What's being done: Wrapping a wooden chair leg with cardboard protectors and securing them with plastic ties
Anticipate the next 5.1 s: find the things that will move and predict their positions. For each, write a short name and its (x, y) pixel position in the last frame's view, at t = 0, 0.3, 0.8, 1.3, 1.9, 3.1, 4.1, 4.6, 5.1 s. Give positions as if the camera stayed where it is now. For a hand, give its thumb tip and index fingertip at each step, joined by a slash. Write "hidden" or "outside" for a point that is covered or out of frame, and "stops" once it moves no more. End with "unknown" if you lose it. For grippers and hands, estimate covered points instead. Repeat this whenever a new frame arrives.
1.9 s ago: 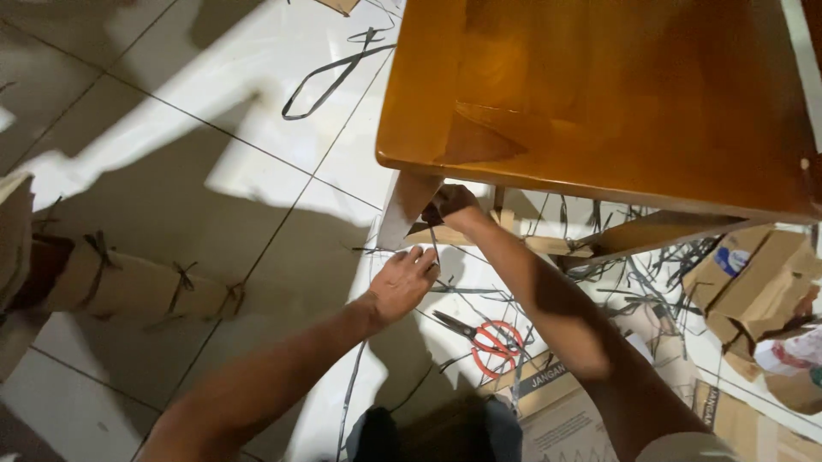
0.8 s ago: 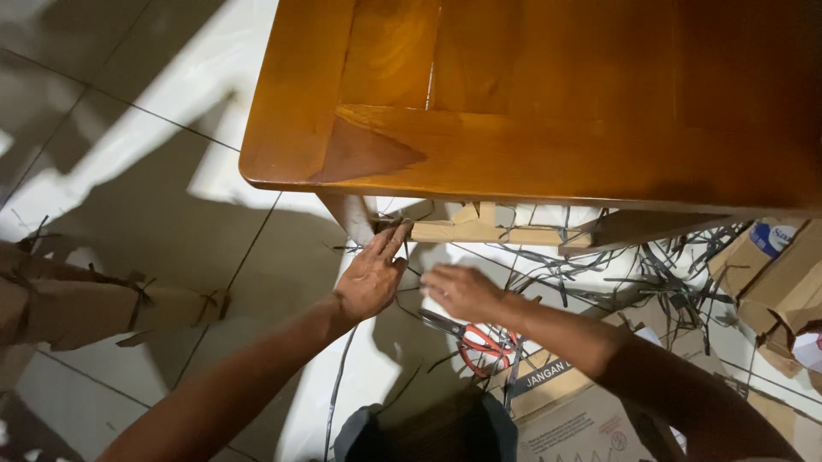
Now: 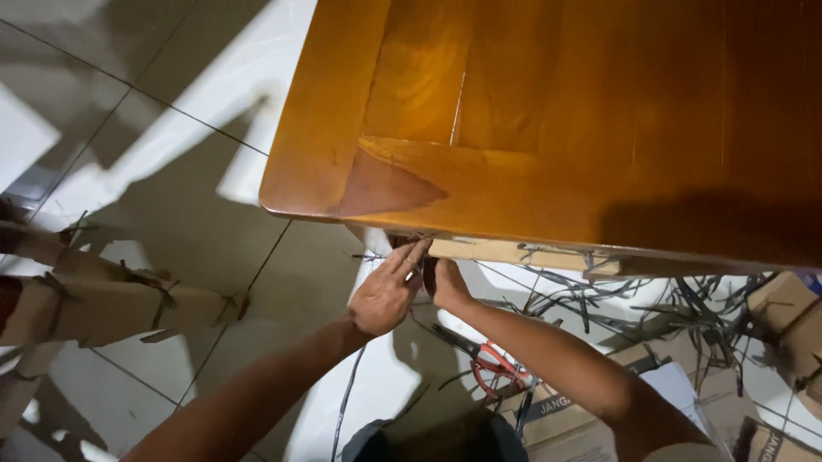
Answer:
black plastic tie: (425, 263) (423, 262) (425, 259) (429, 244) (438, 243) (433, 244) stops
left hand: (420, 283)/(420, 273) (416, 292)/(417, 284) (426, 282)/(425, 281) (419, 278)/(417, 271) (429, 258)/(435, 257) (428, 250)/(423, 207) (421, 253)/(419, 236) (425, 251)/(421, 235) (426, 262)/(423, 252)
right hand: (423, 277)/(428, 273) (431, 292)/(440, 303) (432, 236)/(433, 244) (444, 221)/(437, 231) (452, 238)/(449, 228) (441, 247)/(444, 238) (442, 247)/(444, 238) (441, 251)/(437, 249) (439, 249)/(436, 254)

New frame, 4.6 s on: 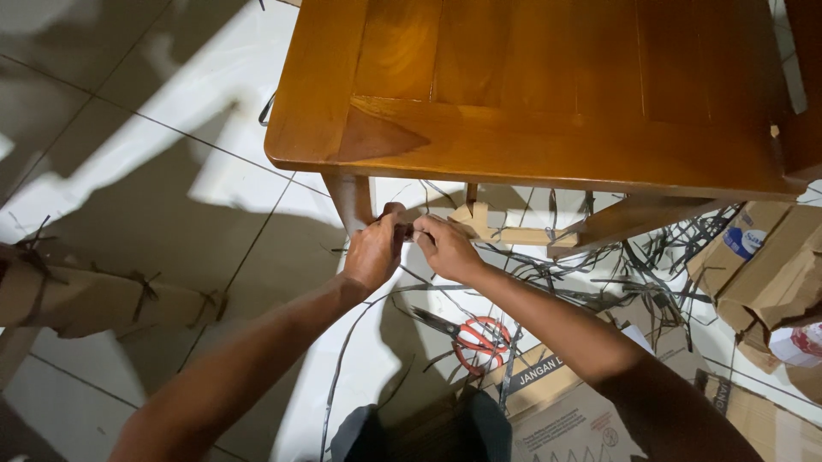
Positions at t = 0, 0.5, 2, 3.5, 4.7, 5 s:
left hand: (403, 235)/(399, 221) (405, 244)/(402, 235) (402, 237)/(406, 233) (416, 220)/(416, 217) (416, 198)/(414, 207) (414, 201)/(409, 213)
right hand: (418, 234)/(414, 233) (416, 230)/(414, 236) (415, 230)/(418, 231) (425, 242)/(422, 237) (413, 243)/(417, 254) (421, 244)/(421, 252)

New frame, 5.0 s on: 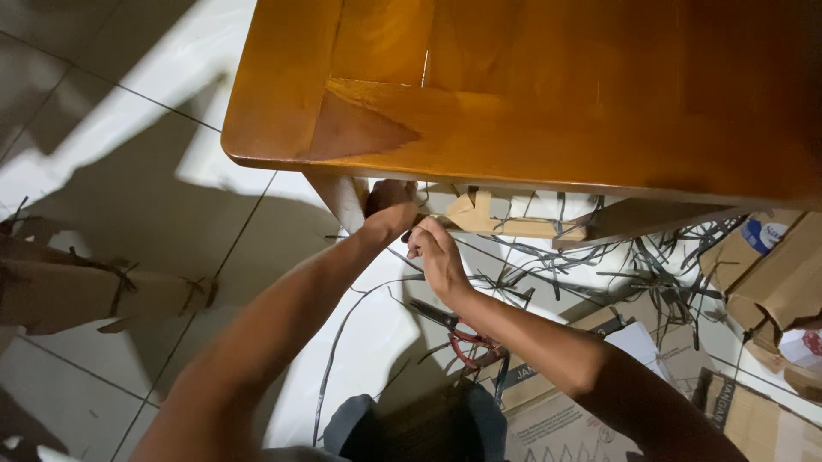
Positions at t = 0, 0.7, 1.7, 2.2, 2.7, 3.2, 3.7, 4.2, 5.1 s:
left hand: (411, 187)/(406, 199) (410, 227)/(413, 191) (405, 226)/(411, 213) (405, 225)/(411, 216) (406, 226)/(409, 220) (403, 227)/(411, 215) (402, 228)/(402, 217) stops
right hand: (417, 236)/(416, 244) (424, 234)/(422, 241) (443, 223)/(438, 224) (429, 241)/(433, 212) (426, 259)/(419, 244) (411, 237)/(410, 233) (407, 235)/(419, 242) (413, 239)/(423, 246) (414, 221)/(412, 217)

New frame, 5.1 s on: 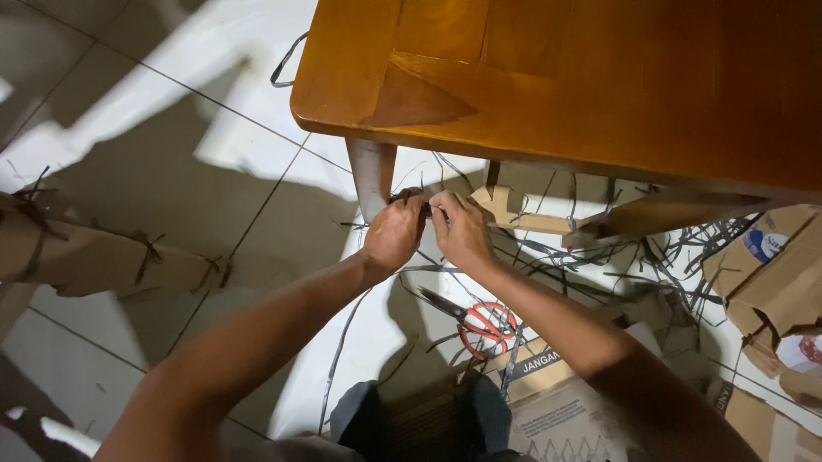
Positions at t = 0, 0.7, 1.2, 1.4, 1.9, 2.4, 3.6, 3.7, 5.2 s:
left hand: (418, 219)/(420, 205) (414, 219)/(418, 204) (418, 223)/(419, 209) (416, 218)/(417, 208) (421, 223)/(419, 216) (421, 229)/(421, 218) (418, 222)/(421, 216) (419, 224)/(421, 215) (389, 233)/(387, 230)
right hand: (436, 208)/(434, 203) (435, 213)/(432, 211) (436, 211)/(431, 209) (434, 212)/(431, 210) (435, 215)/(432, 211) (439, 211)/(441, 206) (444, 208)/(445, 204) (442, 211)/(445, 208) (493, 256)/(489, 247)

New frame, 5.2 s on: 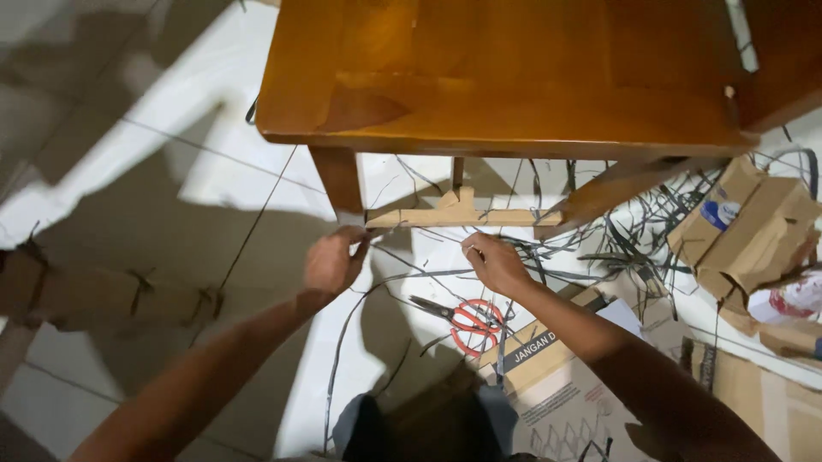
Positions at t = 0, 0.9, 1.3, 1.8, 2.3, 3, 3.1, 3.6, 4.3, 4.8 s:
varnished wooden chair: (507, 45) (516, 17) (504, 29) (472, 9) outside outside outside (417, 6) (402, 6) (410, 32)
black plastic tie: (405, 226) (337, 137) stops
left hand: (369, 241)/(367, 240) (375, 215)/(347, 191) (370, 212)/(343, 200) (338, 180)/(313, 151) (311, 112)/(286, 100) (438, 218)/(450, 185) (439, 221)/(454, 189) (441, 224)/(450, 200) (437, 230)/(448, 201) (465, 262)/(471, 221)
right hand: (468, 251)/(465, 245) (583, 197)/(621, 204) (568, 192)/(584, 186) (542, 194)/(555, 195) (483, 188)/(500, 174) (474, 205)/(500, 194) (472, 210)/(498, 195) (484, 240)/(499, 223) (470, 280)/(478, 245) (555, 275)/(546, 265)

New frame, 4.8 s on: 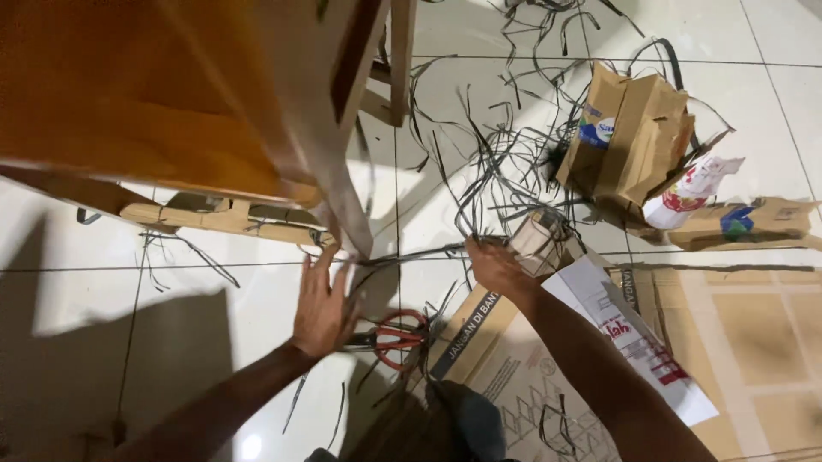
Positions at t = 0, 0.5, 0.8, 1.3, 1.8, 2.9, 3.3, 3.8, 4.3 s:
tangled bunch of black plastic ties: (507, 205) (542, 202) (535, 194) (535, 182) stops
folded brown cardboard piece: (645, 139) (645, 139) (645, 139) (645, 139) (649, 138) (434, 174) (425, 243) (399, 243) (382, 210)
left hand: (361, 290)/(347, 249) (377, 288)/(379, 275) (401, 277)/(406, 251) (412, 260)/(411, 250) (533, 248)/(532, 220) (456, 227)/(427, 193) (439, 294)/(424, 253) (388, 298)/(343, 234) (362, 254)/(318, 230)
right hand: (474, 254)/(463, 247) (589, 224)/(584, 233) (569, 213)/(564, 212) (477, 233)/(490, 200) (586, 197)/(589, 200) (460, 274)/(451, 279) (440, 287)/(440, 282) (433, 248)/(423, 228) (430, 197)/(416, 188)

